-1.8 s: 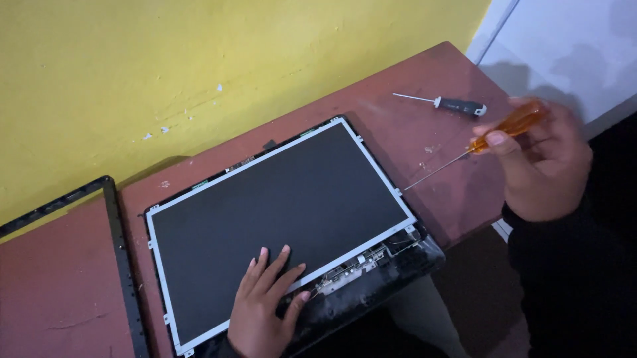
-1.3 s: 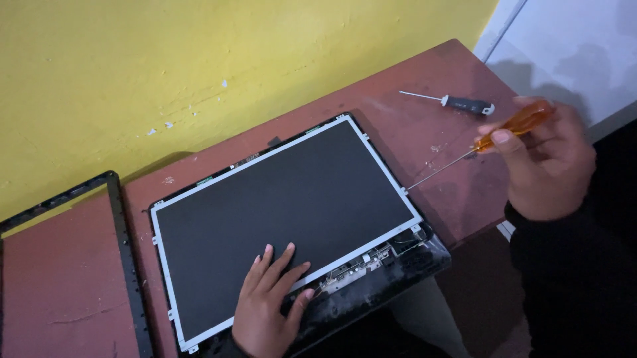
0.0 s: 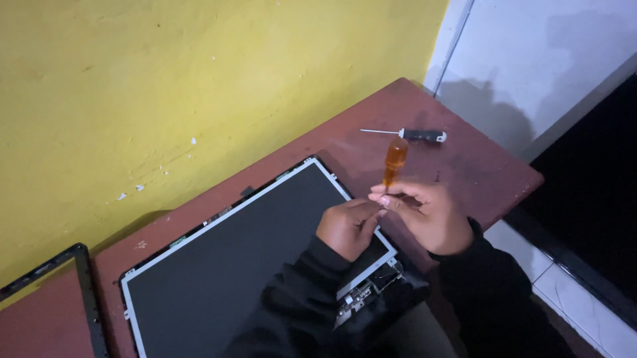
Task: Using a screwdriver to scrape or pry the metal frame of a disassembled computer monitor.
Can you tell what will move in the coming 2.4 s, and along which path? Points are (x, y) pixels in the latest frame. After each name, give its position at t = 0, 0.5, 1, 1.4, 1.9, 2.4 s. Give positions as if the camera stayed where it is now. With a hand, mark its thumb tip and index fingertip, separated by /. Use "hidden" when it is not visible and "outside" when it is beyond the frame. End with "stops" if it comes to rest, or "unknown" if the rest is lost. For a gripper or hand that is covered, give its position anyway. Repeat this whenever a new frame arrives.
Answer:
orange-handled screwdriver: (391, 173) (396, 177) (407, 183) (402, 177) (395, 186) (386, 188)
left hand: (382, 215)/(385, 210) (383, 218)/(385, 217) (385, 217)/(392, 212) (385, 216)/(390, 215) (393, 216)/(392, 219) (387, 213)/(386, 226)
right hand: (382, 194)/(377, 191) (379, 200)/(377, 192) (378, 203)/(374, 195) (369, 203)/(367, 189) (357, 204)/(376, 170) (376, 180)/(366, 172)

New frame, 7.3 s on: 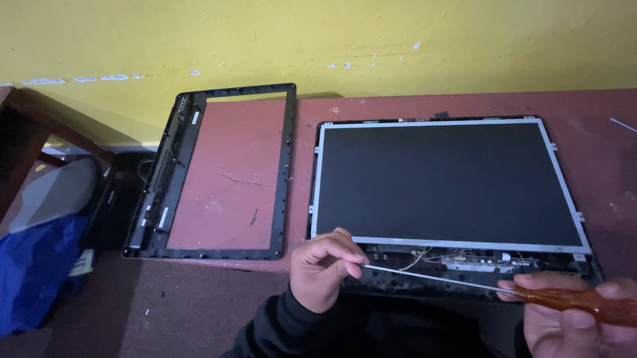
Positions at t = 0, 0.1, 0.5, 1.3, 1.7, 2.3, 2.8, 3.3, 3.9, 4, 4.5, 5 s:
orange-handled screwdriver: (527, 294) (527, 299) (521, 319) (390, 213) (356, 208) (350, 206) (321, 209) (321, 207) (320, 211) (314, 212) (315, 208) (313, 205)
left hand: (364, 269)/(362, 261) (363, 265)/(360, 258) (366, 264)/(364, 254) (290, 232)/(300, 223) (287, 231)/(297, 224) (291, 229)/(302, 223) (318, 238)/(318, 231) (313, 237)/(314, 231) (324, 242)/(320, 231) (321, 238)/(323, 233) (319, 235)/(323, 232) (319, 234)/(322, 224)
right hand: (568, 299)/(524, 290) (590, 303)/(506, 283) (591, 317)/(506, 298) (406, 214)/(420, 182) (367, 209)/(374, 179) (360, 206)/(365, 177) (314, 221)/(323, 186) (306, 228)/(303, 211) (302, 224)/(307, 221) (296, 228)/(304, 224) (292, 224)/(299, 228) (294, 222)/(301, 226)

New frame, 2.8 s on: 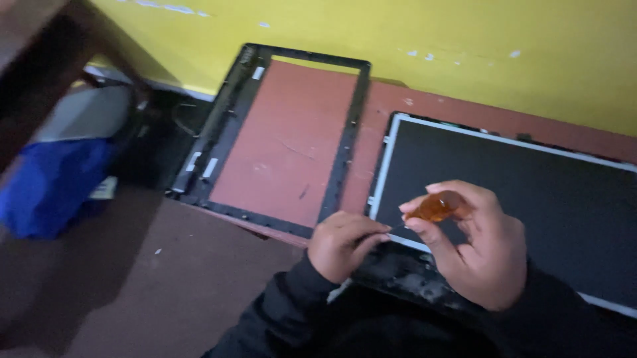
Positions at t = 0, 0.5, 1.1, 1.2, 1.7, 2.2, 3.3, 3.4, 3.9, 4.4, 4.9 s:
orange-handled screwdriver: (425, 212) (406, 206) (396, 209) (391, 209) (395, 204) (396, 201) (418, 205) (420, 202) (411, 203) (402, 207) (394, 211)
left hand: (387, 236)/(387, 229) (382, 234)/(383, 227) (385, 240)/(384, 228) (384, 235)/(387, 231) (385, 232)/(389, 230) (389, 232)/(394, 222) (389, 233)/(408, 223) (387, 232)/(404, 227) (392, 240)/(398, 233) (380, 231)/(393, 226) (386, 228)/(390, 239)
right hand: (411, 223)/(434, 188) (395, 226)/(393, 207) (383, 219)/(387, 217) (379, 222)/(387, 220) (379, 218)/(384, 223) (379, 215)/(386, 222) (390, 214)/(400, 190) (383, 204)/(412, 192) (382, 202)/(409, 195) (396, 227)/(363, 212) (384, 193)/(418, 220)

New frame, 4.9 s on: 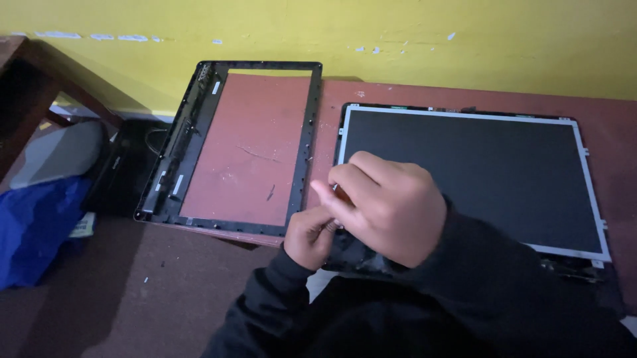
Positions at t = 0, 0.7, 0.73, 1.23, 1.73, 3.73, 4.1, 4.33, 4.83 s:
orange-handled screwdriver: (338, 194) outside outside outside outside (592, 272) (572, 270) (571, 275) (570, 283)
left hand: (341, 213)/(348, 223) (521, 271)/(533, 242) (525, 277)/(543, 244) (495, 288)/(524, 253) (508, 292)/(530, 260) (351, 170)/(353, 175) (358, 195)/(361, 174) (366, 200)/(378, 185) (405, 236)/(406, 228)
right hand: (314, 176)/(348, 195) outside outside outside outside outside/(607, 247) (603, 277)/(594, 251) (600, 283)/(615, 260) (601, 299)/(617, 283)

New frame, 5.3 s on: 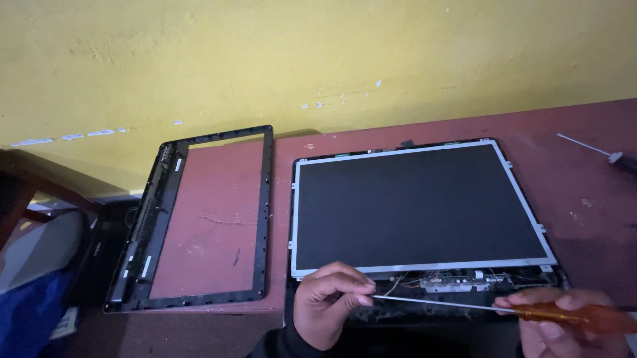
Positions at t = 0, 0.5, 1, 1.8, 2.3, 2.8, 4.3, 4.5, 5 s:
orange-handled screwdriver: (520, 311) (516, 303) (514, 312) (519, 333) outside outside outside outside outside
left hand: (371, 295)/(372, 287) (368, 297)/(372, 292) (368, 285)/(370, 280) (393, 321)/(386, 272) (328, 250)/(343, 280) (465, 337)/(486, 329) (561, 275)/(559, 270) (551, 275)/(554, 272) (556, 280)/(555, 276)
right hand: (542, 321)/(561, 298) (532, 310)/(554, 289) (544, 322)/(551, 306) (566, 338)/(536, 323) outside outside outside outside outside

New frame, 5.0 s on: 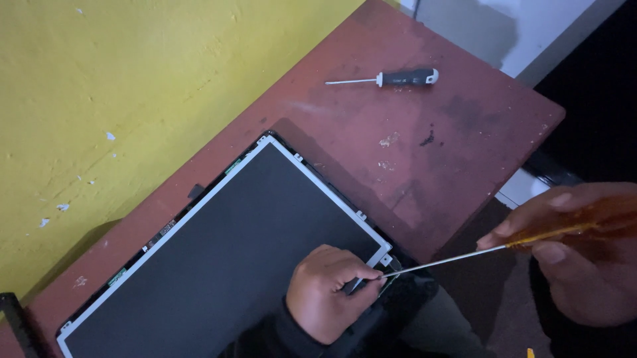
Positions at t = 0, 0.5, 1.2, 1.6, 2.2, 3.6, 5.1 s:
orange-handled screwdriver: (520, 243) (520, 254) (518, 267) (503, 241) (481, 235) (504, 247) (513, 250)
left hand: (384, 276)/(381, 276) (384, 278)/(385, 275) (387, 282)/(387, 272) (382, 279)/(383, 257) (381, 276)/(381, 259) (379, 268)/(375, 269) (379, 268)/(380, 265)
right hand: (542, 238)/(551, 200) (543, 252)/(546, 210) (531, 268)/(536, 219) (508, 246)/(510, 191) (479, 246)/(483, 192) (530, 246)/(541, 200) (548, 256)/(552, 207)

